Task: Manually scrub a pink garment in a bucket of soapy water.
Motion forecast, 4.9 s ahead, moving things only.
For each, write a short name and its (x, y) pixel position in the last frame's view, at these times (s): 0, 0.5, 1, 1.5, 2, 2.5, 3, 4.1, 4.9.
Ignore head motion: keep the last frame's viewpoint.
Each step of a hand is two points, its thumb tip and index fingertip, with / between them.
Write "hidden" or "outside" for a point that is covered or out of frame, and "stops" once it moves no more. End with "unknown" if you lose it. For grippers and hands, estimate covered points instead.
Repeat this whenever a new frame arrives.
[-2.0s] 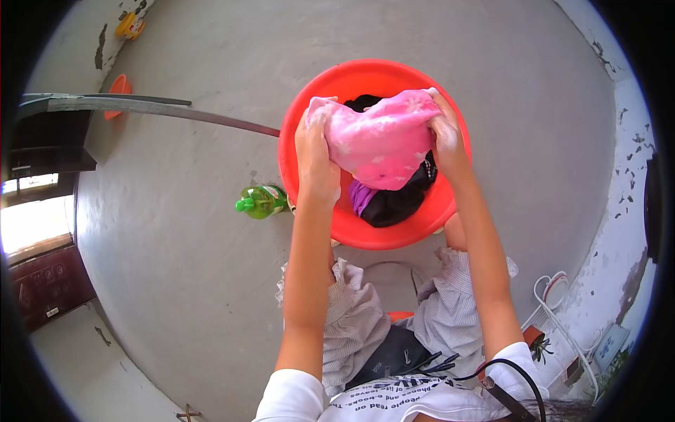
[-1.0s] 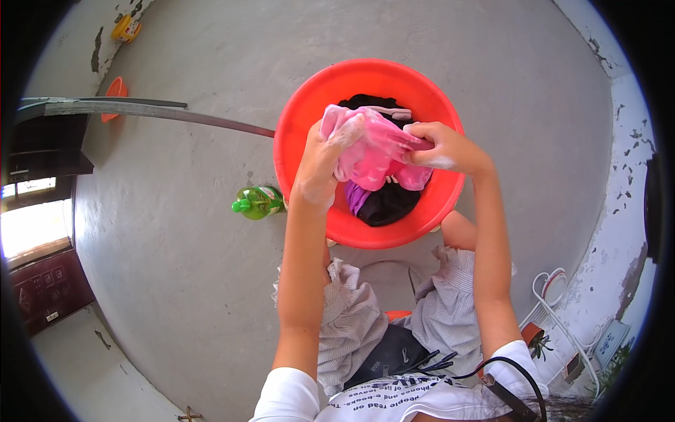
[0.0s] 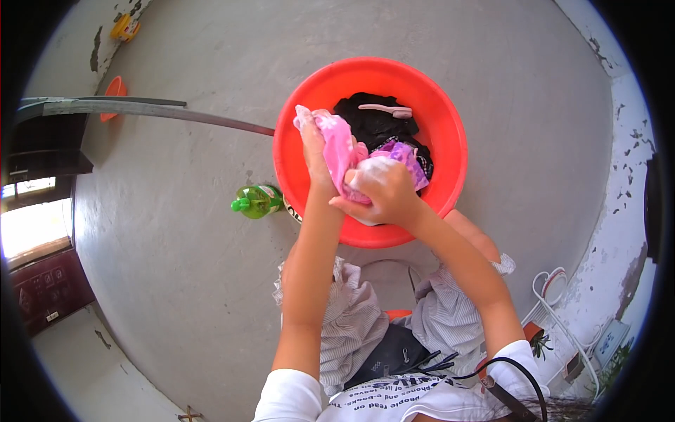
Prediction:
pink patterned garment: (340, 153) (381, 148) (399, 152) (384, 152) (386, 149) (377, 159) (399, 163) (398, 158) (380, 128)
left hand: (304, 109)/(327, 116) (357, 113)/(377, 127) (384, 116)/(404, 141) (370, 109)/(381, 135) (384, 112)/(391, 136) (353, 95)/(359, 138) (388, 127)/(412, 122) (386, 108)/(394, 141) (349, 97)/(358, 108)
right hand: (335, 203)/(357, 187) (383, 114)/(387, 126) (393, 118)/(402, 137) (362, 173)/(381, 174) (355, 177)/(380, 180) (372, 185)/(389, 200) (404, 114)/(394, 123) (428, 97)/(438, 131) (407, 104)/(423, 108)

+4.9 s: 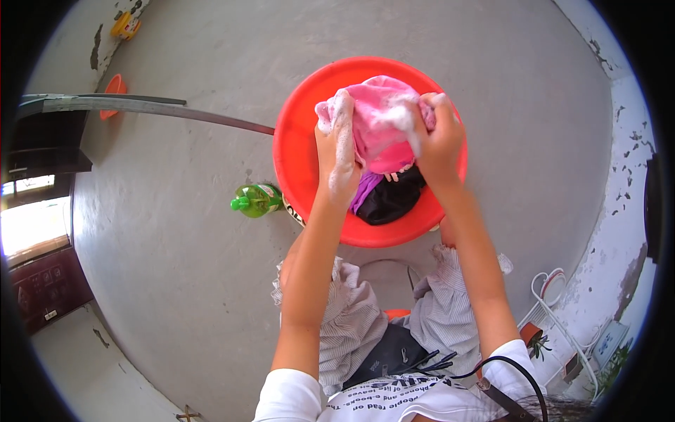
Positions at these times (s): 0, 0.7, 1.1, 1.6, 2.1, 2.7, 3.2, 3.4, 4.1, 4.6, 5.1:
pink patterned garment: (380, 127) (361, 143) (400, 143) (355, 144) (379, 134) (396, 157) (396, 155) (376, 157) (355, 145) (385, 154) (374, 157)
left hand: (348, 95)/(357, 106) (362, 102)/(366, 123) (395, 126)/(402, 130) (321, 105)/(341, 95) (343, 92)/(349, 120) (393, 124)/(411, 133) (393, 121)/(410, 125) (362, 107)/(386, 124) (339, 107)/(353, 129) (372, 120)/(389, 123) (358, 120)/(376, 118)
right hand: (406, 102)/(423, 107) (349, 171)/(377, 176) (399, 112)/(404, 115) (366, 149)/(373, 146) (417, 98)/(413, 106) (393, 111)/(401, 125) (392, 108)/(397, 122) (376, 128)/(384, 140) (348, 160)/(368, 175) (382, 122)/(388, 139) (366, 124)/(375, 140)

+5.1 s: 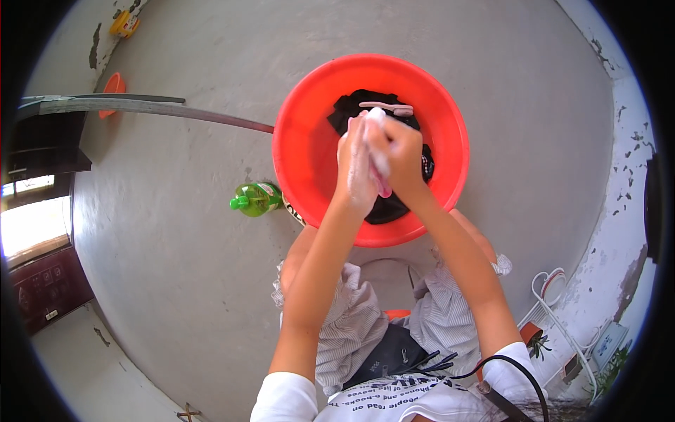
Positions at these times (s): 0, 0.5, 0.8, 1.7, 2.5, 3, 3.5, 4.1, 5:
pink patterned garment: (376, 158) (359, 140) (391, 160) (372, 143) (349, 137) (358, 134) (386, 156) (386, 156) (352, 138)
left hand: (359, 120)/(377, 118) (347, 110)/(364, 127) (376, 127)/(397, 132) (359, 112)/(378, 128) (334, 109)/(345, 127) (344, 110)/(360, 117) (366, 125)/(387, 129) (367, 128)/(389, 130) (335, 113)/(348, 126)
right hand: (367, 125)/(377, 142) (348, 165)/(366, 173) (384, 115)/(389, 128) (364, 143)/(379, 152) (341, 165)/(356, 170) (359, 142)/(363, 148) (388, 110)/(384, 127) (387, 109)/(382, 120) (350, 146)/(354, 145)

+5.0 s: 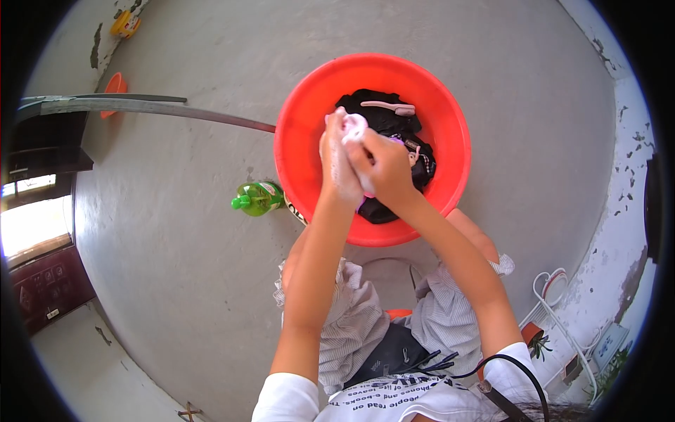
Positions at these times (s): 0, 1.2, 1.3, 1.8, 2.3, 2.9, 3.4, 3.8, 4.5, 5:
pink patterned garment: (353, 137) (385, 145) (366, 131) (390, 142) (363, 131) (345, 137) (361, 132) (381, 147) (371, 142) (339, 135)
left hand: (336, 112)/(350, 125) (371, 118)/(390, 119) (349, 104)/(366, 111) (379, 118)/(391, 123) (345, 107)/(362, 117) (332, 106)/(341, 125) (348, 104)/(364, 117) (362, 117)/(384, 120) (352, 115)/(374, 111) (327, 109)/(341, 117)
right hand: (351, 145)/(356, 144) (385, 111)/(382, 129) (360, 146)/(370, 155) (390, 109)/(387, 113) (356, 144)/(366, 144) (341, 171)/(352, 170) (357, 152)/(370, 153) (376, 122)/(383, 127) (365, 133)/(374, 136) (343, 166)/(355, 166)

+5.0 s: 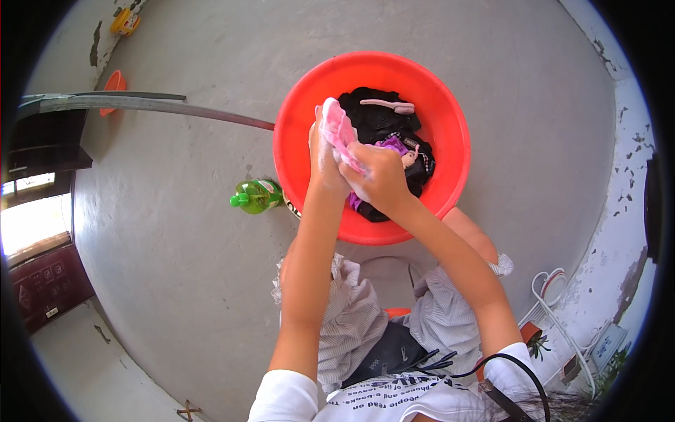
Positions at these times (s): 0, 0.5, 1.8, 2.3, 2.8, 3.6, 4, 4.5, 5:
pink patterned garment: (340, 132) (373, 141) (387, 143) (357, 127) (359, 130) (349, 131) (378, 139) (361, 129) (361, 132)
left hand: (327, 106)/(341, 115) (355, 109)/(379, 115) (365, 117)/(386, 119) (334, 106)/(355, 118) (335, 107)/(360, 107) (328, 106)/(350, 110) (355, 115)/(378, 114) (337, 110)/(362, 105) (340, 109)/(363, 111)
right hand: (344, 163)/(355, 163) (378, 116)/(378, 126) (387, 109)/(379, 115) (357, 141)/(359, 144) (353, 144)/(364, 147) (347, 151)/(357, 152) (380, 113)/(376, 121) (355, 146)/(363, 145) (356, 149)/(370, 151)

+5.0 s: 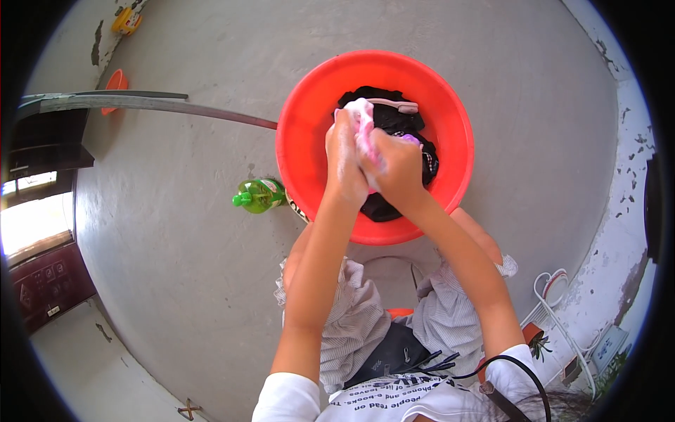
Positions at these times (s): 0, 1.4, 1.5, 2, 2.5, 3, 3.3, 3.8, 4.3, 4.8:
pink patterned garment: (364, 132) (375, 139) (360, 127) (393, 139) (374, 137) (356, 130) (387, 137) (363, 129) (368, 130) (386, 140)
left hand: (342, 109)/(365, 110) (357, 109)/(377, 113) (337, 104)/(360, 99) (372, 112)/(392, 116) (358, 107)/(378, 111) (346, 106)/(359, 112) (372, 111)/(388, 109) (343, 105)/(364, 108) (355, 109)/(368, 114) (370, 116)/(387, 115)
right hand: (358, 149)/(373, 151) (374, 122)/(374, 122) (358, 147)/(359, 141) (399, 104)/(389, 112) (372, 124)/(377, 133) (353, 153)/(358, 147) (388, 111)/(382, 118) (359, 141)/(361, 141) (363, 139)/(368, 137) (389, 115)/(383, 120)

